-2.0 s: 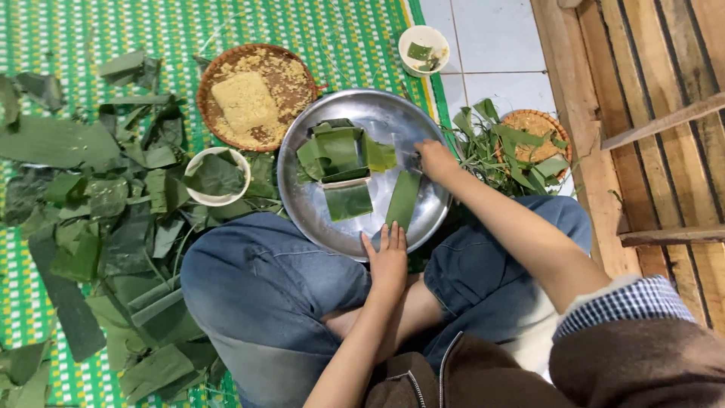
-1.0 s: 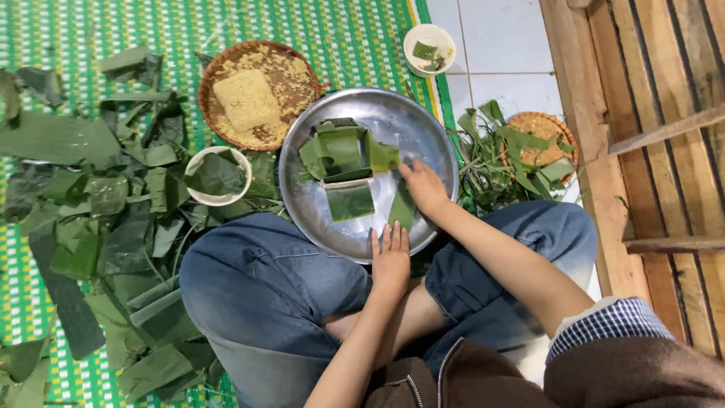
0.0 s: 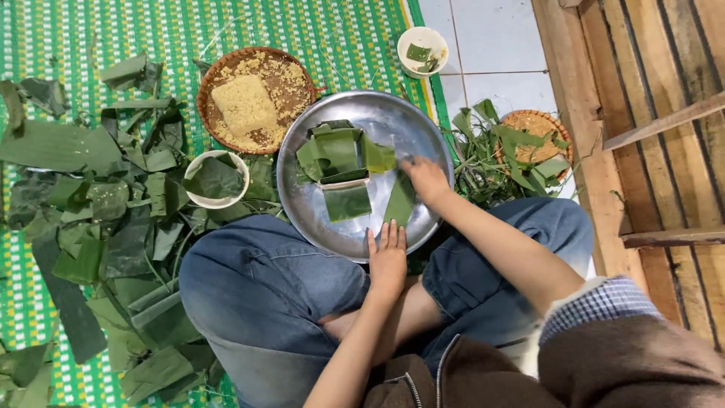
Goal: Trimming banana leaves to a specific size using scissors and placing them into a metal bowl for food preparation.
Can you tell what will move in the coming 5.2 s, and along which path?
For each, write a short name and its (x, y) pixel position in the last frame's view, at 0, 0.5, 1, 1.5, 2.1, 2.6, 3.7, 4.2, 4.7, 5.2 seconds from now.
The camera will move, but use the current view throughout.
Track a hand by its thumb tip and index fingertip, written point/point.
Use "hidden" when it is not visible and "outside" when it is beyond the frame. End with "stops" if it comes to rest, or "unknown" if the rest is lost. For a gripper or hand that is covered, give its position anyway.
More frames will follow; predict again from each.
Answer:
small grey wiping cloth: (408, 163) (395, 211) (399, 174) (436, 148) (468, 129) (459, 141) (394, 188) (386, 206) (408, 158) (387, 204)
left hand: (397, 251)/(402, 227) (399, 250)/(401, 226) (398, 250)/(401, 224) (412, 245)/(406, 207) (404, 178)/(405, 176) (378, 217)/(385, 237) (419, 256)/(389, 230) (412, 252)/(388, 233) (413, 255)/(392, 229) (408, 258)/(390, 231)
right hand: (412, 172)/(405, 167) (403, 221)/(397, 212) (406, 184)/(396, 179) (429, 150)/(435, 144) (480, 124)/(470, 133) (472, 131)/(464, 136) (395, 203)/(385, 197) (391, 216)/(385, 205) (416, 162)/(409, 152) (389, 205)/(389, 199)

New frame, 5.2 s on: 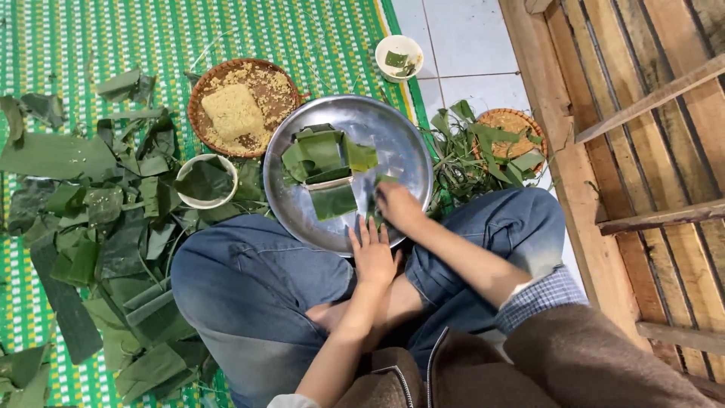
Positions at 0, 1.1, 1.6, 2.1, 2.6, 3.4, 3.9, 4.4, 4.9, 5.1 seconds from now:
rectangular banana leaf strip: (381, 202) (384, 198) (383, 195) (383, 197) (383, 198) (388, 190) (380, 202) (388, 198) (388, 191) (389, 190)
small grey wiping cloth: (377, 198) (407, 167) (373, 201) (388, 167) (404, 176) (373, 199) (380, 181) (410, 169) (383, 201) (382, 202)
left hand: (400, 250)/(382, 225) (385, 241)/(385, 219) (385, 250)/(385, 227) (389, 242)/(387, 223) (385, 244)/(384, 222) (384, 251)/(389, 229) stops
right hand: (380, 199)/(379, 194) (412, 171)/(409, 165) (380, 212)/(378, 196) (394, 177)/(390, 167) (412, 176)/(408, 167) (381, 207)/(382, 193) (386, 187)/(386, 177) (414, 170)/(414, 165) (386, 207)/(386, 192) (388, 212)/(388, 197)

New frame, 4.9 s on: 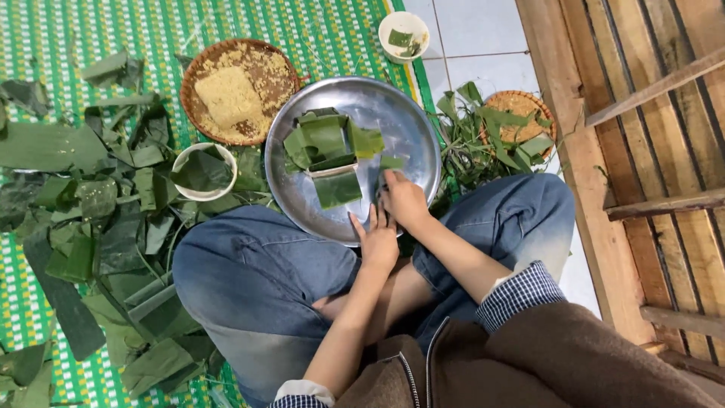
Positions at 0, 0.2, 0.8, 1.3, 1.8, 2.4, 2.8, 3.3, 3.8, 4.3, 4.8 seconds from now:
small grey wiping cloth: (384, 185) (383, 186) (397, 154) (471, 122) (476, 117) (469, 123) (385, 185) (388, 160) (416, 142) (394, 170) (410, 140)
left hand: (387, 238)/(392, 214) (390, 238)/(393, 214) (393, 234)/(395, 207) (398, 215)/(386, 202) (390, 189)/(384, 189) (398, 217)/(392, 205) (403, 225)/(389, 214) (407, 226)/(391, 214) (407, 223)/(394, 209) (410, 224)/(392, 209) (402, 234)/(393, 210)
right hand: (388, 191)/(387, 176) (389, 197)/(390, 182) (402, 162)/(401, 152) (478, 121)/(474, 114) (485, 117)/(482, 111) (476, 120)/(475, 118) (388, 197)/(381, 187) (393, 167)/(387, 162) (420, 159)/(417, 147) (399, 177)/(394, 174) (414, 143)/(412, 144)

